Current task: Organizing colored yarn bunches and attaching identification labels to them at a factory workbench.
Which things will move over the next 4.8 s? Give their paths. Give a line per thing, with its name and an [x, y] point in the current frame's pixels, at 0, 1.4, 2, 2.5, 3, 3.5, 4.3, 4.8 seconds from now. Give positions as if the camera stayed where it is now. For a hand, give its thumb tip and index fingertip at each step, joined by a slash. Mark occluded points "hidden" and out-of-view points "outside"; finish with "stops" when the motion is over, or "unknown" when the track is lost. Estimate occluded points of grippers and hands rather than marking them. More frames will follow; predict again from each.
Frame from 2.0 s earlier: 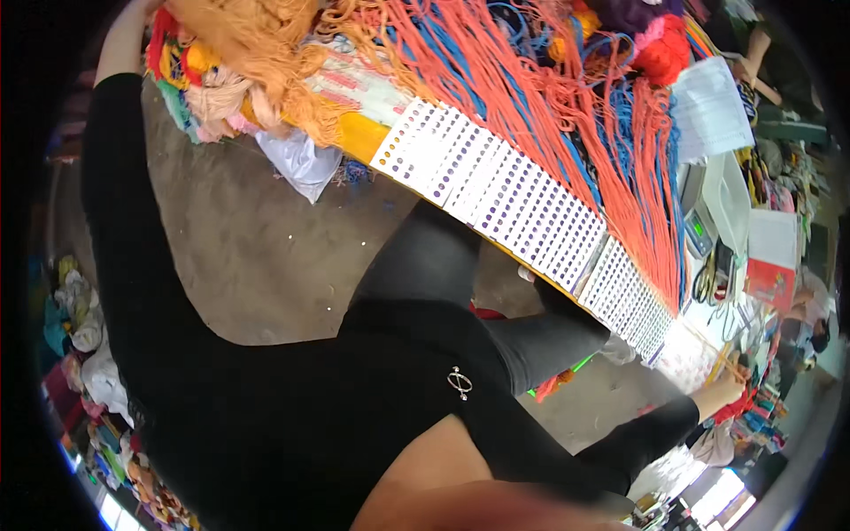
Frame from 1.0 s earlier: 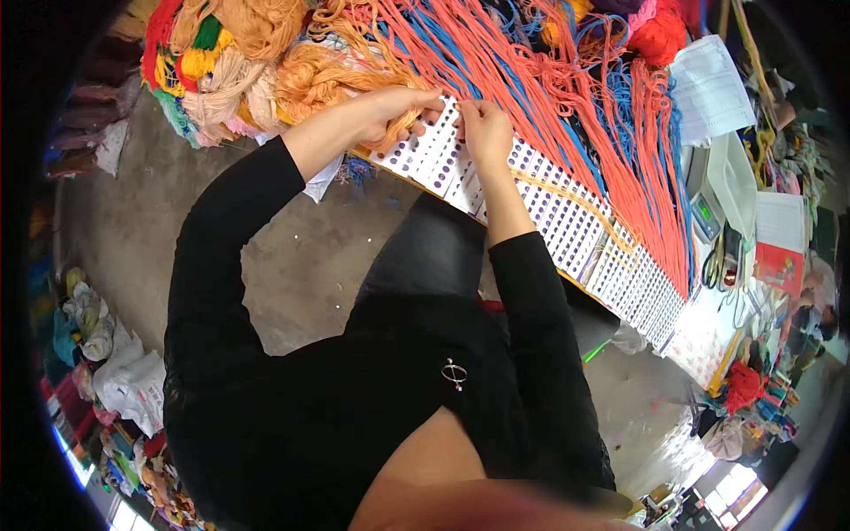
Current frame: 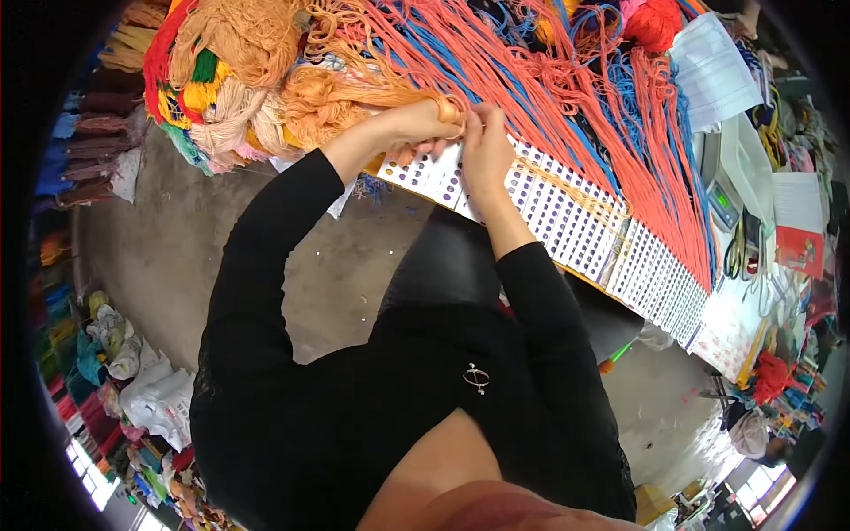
orange yarn skein: [359, 100] [378, 84] [375, 84] [369, 83] [311, 87] [274, 66] [359, 93] [360, 92]
thin bunch of orange yarn strands: hidden [469, 82] [470, 90] [468, 93] [578, 159] [675, 282] [581, 196] [582, 196]
left hand: [458, 120]/[459, 127] [453, 42]/[480, 55] [461, 48]/[482, 66] [457, 47]/[474, 71] [240, 8]/[255, 10] unknown
right hand: [468, 116]/[476, 113] [493, 96]/[479, 105] [501, 98]/[487, 109] [500, 101]/[485, 112] [717, 224]/[719, 207] [783, 298]/[781, 292] [477, 119]/[480, 122] [472, 122]/[486, 119]

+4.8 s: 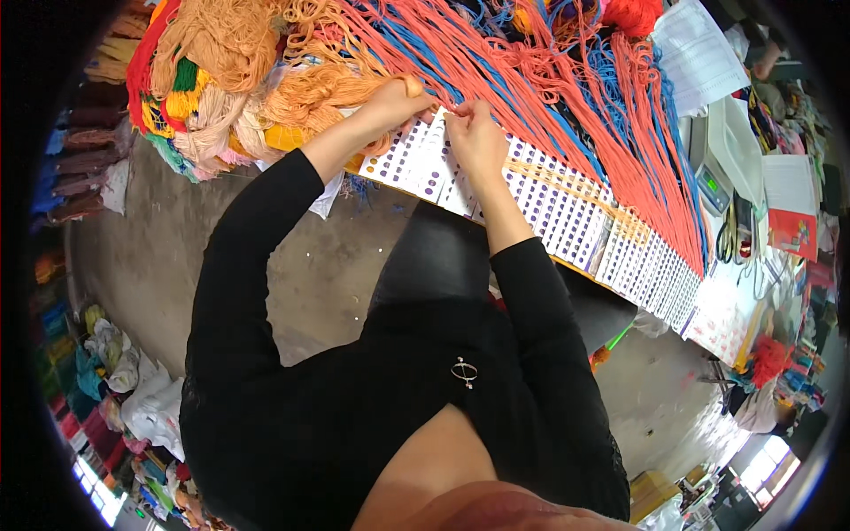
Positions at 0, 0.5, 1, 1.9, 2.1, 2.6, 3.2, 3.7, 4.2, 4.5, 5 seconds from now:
orange yarn skein: [339, 93] [323, 92] [310, 68] [371, 83] [371, 80] [371, 79] [362, 75] [321, 88] [327, 89] [330, 89] [345, 95]
thin bunch of orange yarn strands: [564, 186] [526, 161] [375, 59] hidden hidden hidden hidden hidden hidden hidden hidden
thin bunch of orange yarn strands: hidden hidden hidden [465, 82] [465, 83] [452, 83] [447, 85] [544, 113] [666, 267] [620, 232] [584, 198]
left hand: [432, 100]/[428, 114] [420, 63]/[430, 71] outside/[302, 4] [450, 47]/[486, 67] [442, 40]/[477, 59] [441, 34]/[475, 56] [434, 31]/[460, 41] [250, 4]/[255, 19] unknown
right hand: [451, 117]/[465, 114] [459, 115]/[467, 110] [432, 127]/[455, 113] [483, 93]/[473, 98] [494, 94]/[480, 100] [474, 97]/[461, 105] [478, 99]/[465, 108] [686, 191]/[675, 169] [763, 277]/[764, 270] [533, 136]/[538, 130] [469, 116]/[470, 123]

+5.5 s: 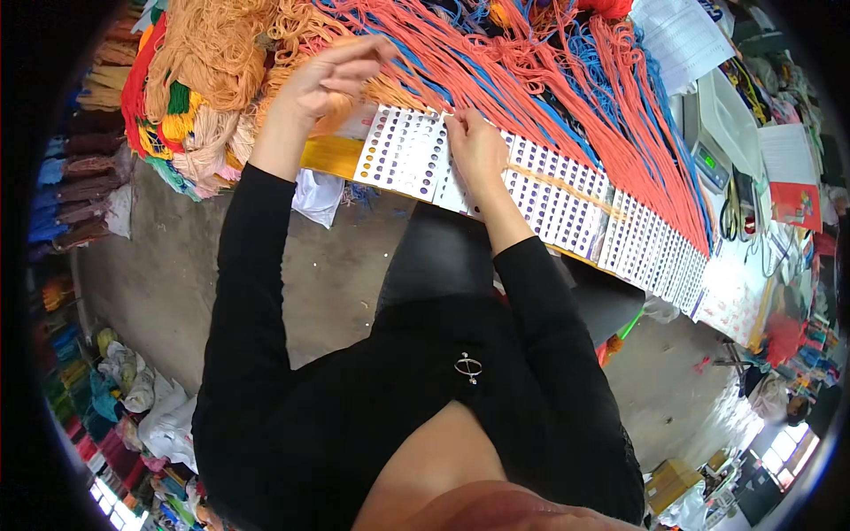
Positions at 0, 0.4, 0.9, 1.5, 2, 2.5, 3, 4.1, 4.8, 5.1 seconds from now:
orange yarn skein: [312, 96] [336, 101] [318, 62] [339, 83] [327, 63] [341, 106] [354, 113] [362, 114] [369, 119] [373, 117]
thin bunch of orange yarn strands: [551, 183] [520, 167] [397, 61] [409, 100] hidden hidden hidden hidden hidden hidden
left hand: [381, 41]/[399, 48] [404, 76]/[406, 86] [294, 9]/[299, 14] [416, 95]/[414, 87] [339, 1]/[390, 1] [414, 84]/[446, 100] [429, 117]/[452, 134] [442, 129]/[455, 146] [457, 107]/[491, 119] [442, 97]/[486, 112]
right hand: [453, 120]/[462, 122] [439, 129]/[459, 124] [430, 132]/[450, 121] [434, 129]/[453, 119] [417, 185]/[416, 166] [476, 179]/[479, 157] [443, 223]/[440, 190] [452, 230]/[448, 194] [455, 137]/[453, 140] [474, 136]/[467, 142]

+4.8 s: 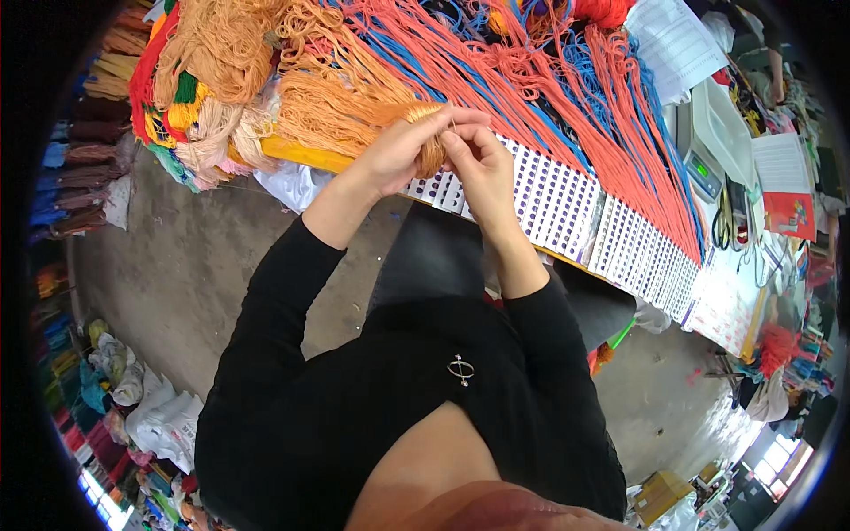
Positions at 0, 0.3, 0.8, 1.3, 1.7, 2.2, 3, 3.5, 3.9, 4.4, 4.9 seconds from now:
orange yarn skein: [365, 117] [370, 115] [369, 117] [357, 106] [316, 104] [229, 60] [345, 113] [348, 107] [324, 77] [336, 90] [354, 91]
thin bunch of orange yarn strands: hidden [457, 124] [458, 125] [446, 124] [582, 162] [581, 177] [580, 194] [579, 192] [547, 174] [408, 84] hidden
white punched yarn label card: [428, 189] [428, 189] [428, 189] [428, 189] [428, 189] [428, 189] [443, 163] [444, 159] [444, 157] [438, 166] [438, 166]
left hand: [450, 107]/[484, 120] [436, 97]/[478, 112] [444, 103]/[478, 119] [422, 83]/[460, 95] [212, 37]/[222, 42] [146, 13]/outside [445, 108]/[444, 127] [454, 121]/[456, 125] [400, 43]/[412, 51] [353, 40]/[361, 43] [440, 73]/[471, 94]
right hand: [448, 136]/[446, 139] [466, 135]/[459, 141] [464, 136]/[459, 136] [471, 145]/[463, 153] [721, 227]/[720, 209] [717, 192]/[721, 179] [464, 124]/[464, 130] [465, 123]/[464, 129] [461, 127]/[473, 125] [443, 135]/[464, 123] [464, 118]/[463, 118]

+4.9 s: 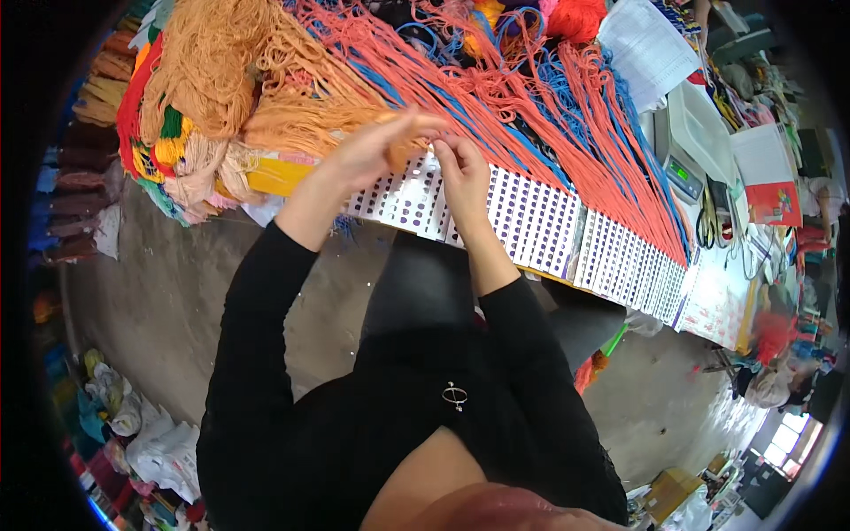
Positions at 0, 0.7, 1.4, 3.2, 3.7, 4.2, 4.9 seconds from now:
orange yarn skein: [332, 126] [350, 135] [341, 135] [274, 120] [330, 142] [343, 143] [339, 144]
thin bunch of orange yarn strands: hidden [442, 137] [434, 152] [624, 232] [569, 217] stops
left hand: [414, 104]/[445, 122] [423, 107]/[445, 126] [419, 106]/[441, 123] [264, 43]/[292, 37] [434, 140]/[439, 153] [444, 168]/[440, 166] [443, 153]/[441, 162]
right hand: [440, 146]/[440, 145] [458, 154]/[446, 161] [461, 154]/[447, 169] [655, 186]/[658, 178] [455, 155]/[453, 161] [456, 154]/[455, 161] [449, 150]/[451, 154]

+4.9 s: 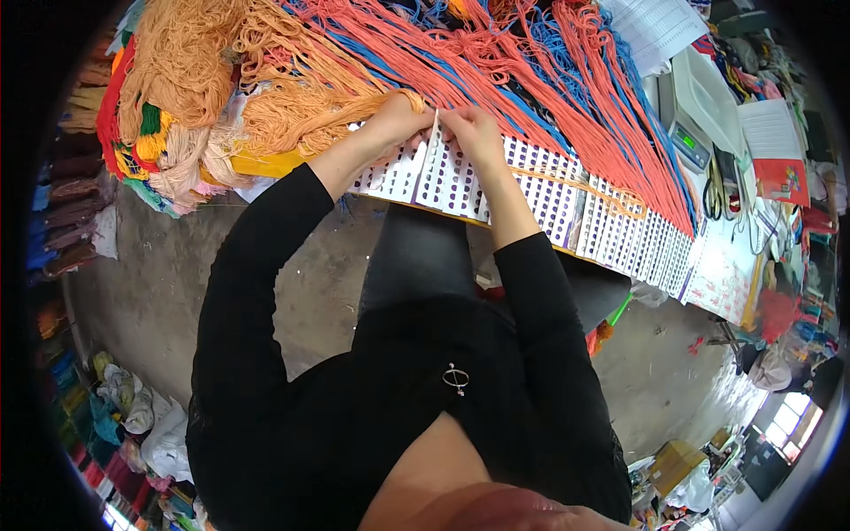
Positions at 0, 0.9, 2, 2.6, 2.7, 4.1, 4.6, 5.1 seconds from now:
orange yarn skein: [325, 117] [283, 84] [323, 105] [349, 116] [350, 116] [283, 97] [324, 113] [312, 112]
thin bunch of orange yarn strands: [571, 183] [359, 59] hidden hidden hidden hidden hidden hidden
thin bunch of orange yarn strands: hidden hidden hidden [450, 102] [451, 103] [647, 235] [576, 186] [541, 176]
white punched yarn label card: [425, 162] [420, 181] [420, 181] [420, 181] [420, 181] [420, 181] [434, 166] [437, 167]
left hand: [437, 120]/[434, 129] [271, 8]/[285, 10] [418, 64]/[451, 83] [444, 79]/[475, 96] [444, 79]/[476, 96] [317, 43]/[338, 43] [441, 123]/[445, 129] [386, 49]/[408, 58]
right hand: [443, 116]/[446, 121] [423, 136]/[443, 122] [449, 114]/[450, 112] [454, 112]/[446, 111] [454, 112]/[446, 111] [607, 144]/[618, 129] [460, 121]/[465, 126] [459, 126]/[467, 129]

